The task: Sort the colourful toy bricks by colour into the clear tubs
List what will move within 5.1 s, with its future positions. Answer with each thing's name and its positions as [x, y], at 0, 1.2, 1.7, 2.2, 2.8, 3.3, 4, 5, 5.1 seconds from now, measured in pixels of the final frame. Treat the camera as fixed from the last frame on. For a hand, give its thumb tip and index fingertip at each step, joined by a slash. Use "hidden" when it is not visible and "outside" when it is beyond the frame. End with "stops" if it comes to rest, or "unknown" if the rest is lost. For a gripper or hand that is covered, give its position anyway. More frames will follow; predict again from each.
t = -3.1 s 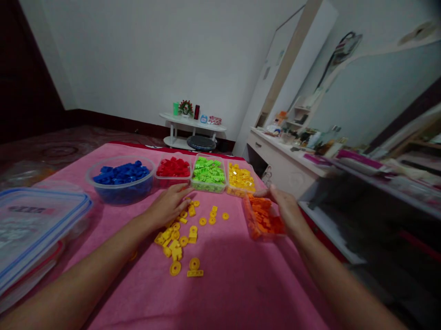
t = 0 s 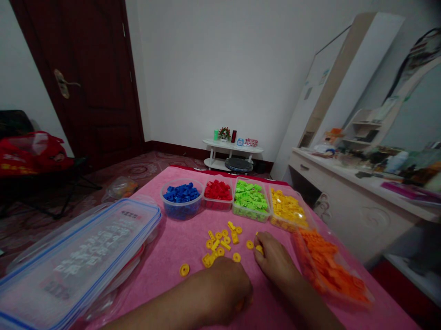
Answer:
handful of yellow bricks: [259, 248] hidden [260, 243] [286, 200] hidden hidden hidden hidden hidden
handful of yellow bricks: hidden hidden hidden hidden [262, 234] [268, 244] [242, 230] [247, 231] [248, 227]
left hand: [227, 308]/[236, 313] [231, 232]/[237, 226] [236, 251]/[243, 233] [236, 248]/[240, 233] [237, 249]/[241, 232] [232, 247]/[240, 239] [234, 224]/[239, 213] [236, 222]/[239, 211] [240, 218]/[246, 212]

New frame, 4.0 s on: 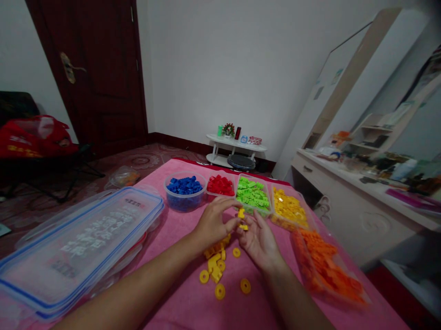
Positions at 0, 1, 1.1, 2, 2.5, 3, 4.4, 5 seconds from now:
handful of yellow bricks: hidden hidden hidden hidden hidden hidden [243, 228] [260, 226]
left hand: [236, 220]/[242, 209] [238, 218]/[241, 207] [242, 214]/[249, 208] [225, 218]/[232, 217] [214, 200]/[219, 198] unknown
right hand: [253, 211]/[244, 214] [245, 218]/[245, 222] [249, 214]/[245, 218] [297, 170]/[287, 179] [178, 298]/[174, 265] [245, 222]/[240, 223] [238, 236]/[241, 228] [247, 226]/[248, 229]

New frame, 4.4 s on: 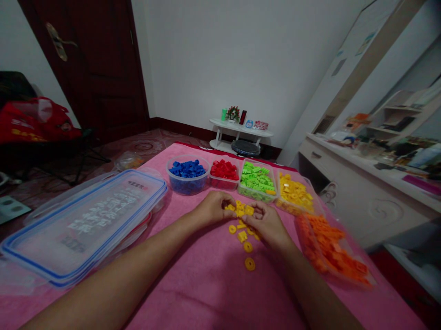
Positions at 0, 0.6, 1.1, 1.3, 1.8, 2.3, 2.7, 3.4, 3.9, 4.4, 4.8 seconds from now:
handful of yellow bricks: [248, 211] [266, 209] [256, 219] [278, 211] [252, 228] [253, 226] [272, 213] hidden hidden hidden hidden
small yellow brick: [271, 192] [271, 192] [271, 192] [271, 192] [271, 192] [271, 192] [271, 192] [271, 192] [270, 190] [286, 174] hidden
left hand: [237, 214]/[237, 208] [241, 211]/[244, 210] [237, 228]/[235, 228] [244, 245]/[252, 243] [238, 220]/[239, 219] [259, 219]/[267, 210] [246, 212]/[252, 203] [242, 222]/[247, 214] [242, 221]/[248, 214] [241, 222]/[248, 214] [240, 219]/[243, 216]
right hand: [243, 217]/[246, 210] [253, 208]/[253, 211] [248, 220]/[245, 219] [275, 198]/[269, 198] [253, 232]/[257, 230] [253, 205]/[245, 212] [273, 196]/[267, 198] [283, 168]/[285, 168] [273, 195]/[271, 193] [287, 177]/[283, 174] [258, 208]/[259, 205]

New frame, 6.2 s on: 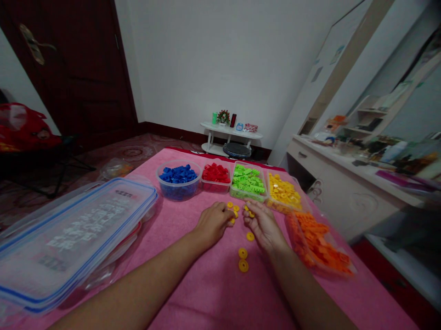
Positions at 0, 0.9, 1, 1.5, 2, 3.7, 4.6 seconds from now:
handful of yellow bricks: [249, 212] [243, 217] [247, 219] [249, 210] [259, 209] hidden [246, 231]
left hand: [231, 223]/[235, 219] [242, 212]/[248, 207] [246, 214]/[251, 205] [235, 217]/[238, 206] [222, 189]/[225, 191] [244, 217]/[250, 209] [236, 223]/[238, 219]
right hand: [247, 204]/[247, 201] [249, 196]/[237, 206] [247, 197]/[239, 207] [244, 209]/[239, 201] [260, 197]/[249, 196] unknown

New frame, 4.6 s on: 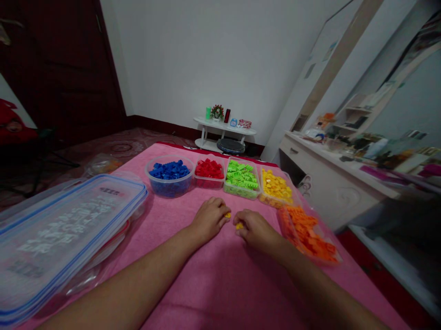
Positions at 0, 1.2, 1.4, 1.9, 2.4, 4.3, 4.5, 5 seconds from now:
clear tub of orange bricks: [307, 235] [307, 235] [307, 235] [307, 235] [306, 239] [276, 250] [238, 235] [253, 228]
handful of yellow bricks: [239, 226] [321, 213] [300, 185] hidden hidden hidden hidden hidden
left hand: [229, 218]/[231, 215] [245, 234]/[245, 231] stops
right hand: [238, 232]/[234, 225] [320, 190]/[309, 197] [296, 172]/[290, 177] [298, 158]/[289, 166] [305, 231]/[293, 216] [283, 228]/[285, 240] [256, 212]/[257, 221] [269, 205]/[253, 199]

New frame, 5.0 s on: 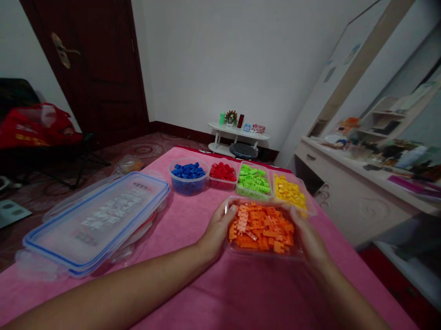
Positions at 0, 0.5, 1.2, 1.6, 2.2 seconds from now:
clear tub of orange bricks: [262, 229] [227, 223] [235, 219] stops
clear lid with blue rim: [105, 218] [105, 218] [109, 217] [106, 212] [111, 228]
left hand: [229, 205]/[233, 200] [225, 204]/[220, 195] [137, 191]/[140, 177] [128, 198]/[127, 189] [134, 251]/[149, 236]

